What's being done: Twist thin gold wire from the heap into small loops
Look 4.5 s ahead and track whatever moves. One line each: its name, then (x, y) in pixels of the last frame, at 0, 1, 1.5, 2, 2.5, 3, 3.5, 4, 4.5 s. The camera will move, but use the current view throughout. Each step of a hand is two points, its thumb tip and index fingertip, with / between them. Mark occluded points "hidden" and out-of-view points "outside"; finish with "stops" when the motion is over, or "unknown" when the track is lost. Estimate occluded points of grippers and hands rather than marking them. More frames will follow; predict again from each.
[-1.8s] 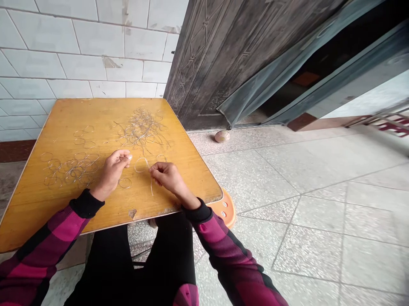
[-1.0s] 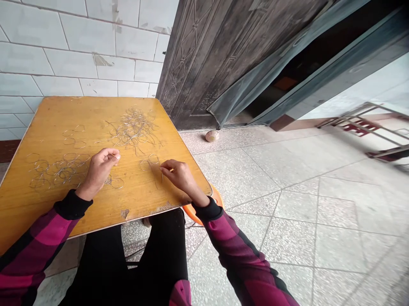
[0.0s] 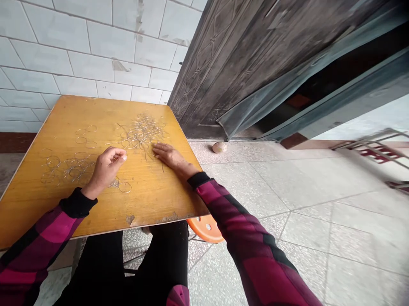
looped thin gold wire: (125, 187) (129, 172) (133, 166) (133, 162) (130, 161) (133, 158) (128, 165) (114, 162) (126, 166)
left hand: (126, 157)/(126, 155) (129, 168)/(129, 169) (127, 171)/(126, 174) (123, 160)/(122, 164) (124, 160)/(126, 160) (124, 160)/(128, 160) (122, 165)/(126, 164) (112, 159)/(111, 160) (125, 164)/(126, 166)
right hand: (156, 156)/(152, 151) (145, 163)/(145, 167) (152, 155)/(151, 159) (147, 159)/(148, 163) (145, 163)/(146, 166) (155, 153)/(154, 156) (143, 181)/(137, 181) (143, 183)/(140, 181) (145, 171)/(144, 172)

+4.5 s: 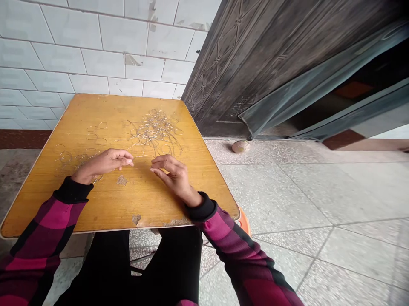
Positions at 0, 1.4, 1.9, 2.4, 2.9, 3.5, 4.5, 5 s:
looped thin gold wire: (133, 163) (153, 174) (154, 178) (156, 173) (147, 175) (144, 177) hidden hidden
thin gold wire strand: hidden (157, 155) (153, 161) (163, 157) (171, 153) (153, 164) (144, 165) (129, 160)
left hand: (133, 161)/(134, 163) (152, 182)/(143, 188) (153, 186)/(144, 191) (152, 183)/(145, 187) (139, 181)/(133, 186) (142, 166)/(142, 169) (147, 166)/(145, 170) (125, 144)/(118, 149)
right hand: (153, 170)/(151, 170) (159, 155)/(160, 159) (152, 159)/(155, 163) (168, 148)/(169, 153) (178, 143)/(178, 149) (159, 155)/(159, 159) (147, 169)/(145, 165) (144, 180)/(140, 180)

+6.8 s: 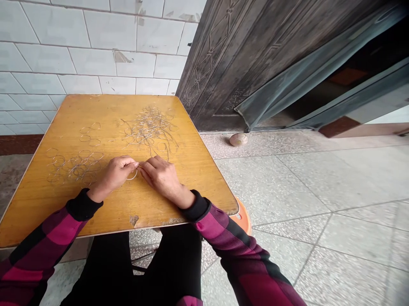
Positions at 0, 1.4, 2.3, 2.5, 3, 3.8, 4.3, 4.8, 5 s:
thin gold wire strand: (135, 173) (127, 164) (135, 161) (138, 163) (144, 175) (142, 178) (141, 174) (142, 177) (143, 177)
left hand: (138, 164)/(132, 173) (122, 149)/(123, 157) (134, 154)/(134, 164) (137, 156)/(140, 163) (138, 159)/(138, 166) (138, 159)/(140, 164) (137, 157)/(137, 166) (138, 157)/(140, 163) (137, 157)/(140, 162)
right hand: (140, 169)/(142, 169) (127, 180)/(131, 180) (137, 165)/(138, 165) (138, 165)/(142, 172) (138, 166)/(138, 170) (138, 164)/(141, 168) (139, 161)/(140, 167) stops

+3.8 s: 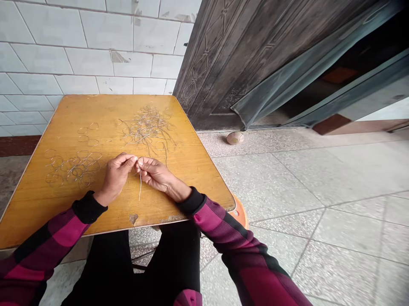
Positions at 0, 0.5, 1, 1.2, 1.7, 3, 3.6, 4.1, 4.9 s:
thin gold wire strand: (141, 177) (139, 173) (140, 176) (142, 176) (138, 170) (138, 167) (135, 171) (130, 173) (133, 167)
left hand: (136, 158)/(138, 164) (135, 156)/(136, 166) (136, 156)/(139, 162) (135, 157)/(138, 162) (135, 157)/(136, 161) (135, 159)/(135, 163) (132, 158)/(132, 160) (129, 154)/(130, 157) (129, 152)/(129, 156)
right hand: (137, 163)/(139, 167) (137, 160)/(138, 167) (137, 163)/(138, 168) (139, 161)/(140, 167) (136, 170)/(139, 172) (136, 166)/(143, 167) (136, 168)/(136, 173) (131, 174)/(133, 179) (137, 188)/(147, 190)

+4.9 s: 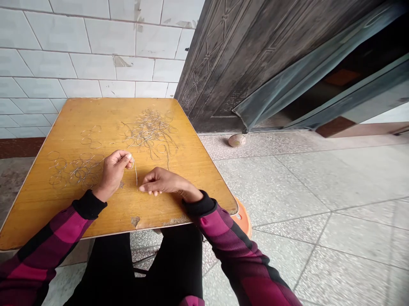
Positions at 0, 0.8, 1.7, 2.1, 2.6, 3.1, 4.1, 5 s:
thin gold wire strand: (135, 170) (141, 175) (142, 175) (144, 174) (140, 173) (143, 169) (165, 166) (161, 168)
left hand: (132, 155)/(131, 159) (140, 163)/(142, 166) (138, 159)/(139, 161) (136, 160)/(138, 163) (134, 159)/(134, 162) (138, 168)/(141, 158) (138, 164)/(139, 160) (117, 162)/(117, 159)
right hand: (139, 190)/(149, 192) (139, 169)/(143, 174) (140, 167)/(143, 171) (144, 166)/(145, 170) (142, 166)/(144, 169) (144, 166)/(145, 169) (170, 157)/(175, 166) (161, 209)/(156, 204)

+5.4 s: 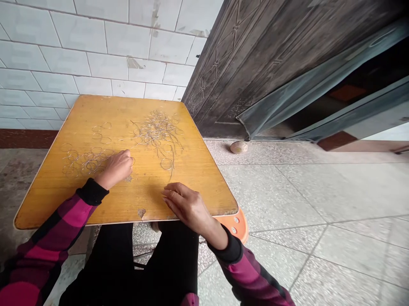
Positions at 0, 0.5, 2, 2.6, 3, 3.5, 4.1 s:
looped thin gold wire: (132, 162) (139, 161) (142, 167) (148, 165) (149, 166) (145, 164) (147, 175)
left hand: (130, 167)/(129, 171) (136, 159)/(134, 160) (145, 162)/(142, 166) (148, 163)/(148, 165) (150, 165)/(148, 166) (146, 160)/(143, 161) (145, 175)/(144, 180)
right hand: (167, 198)/(160, 196) (151, 159)/(148, 152) (151, 167)/(148, 162) (152, 165)/(154, 165) (151, 165)/(154, 167) (148, 166)/(146, 161) (151, 175)/(146, 178)

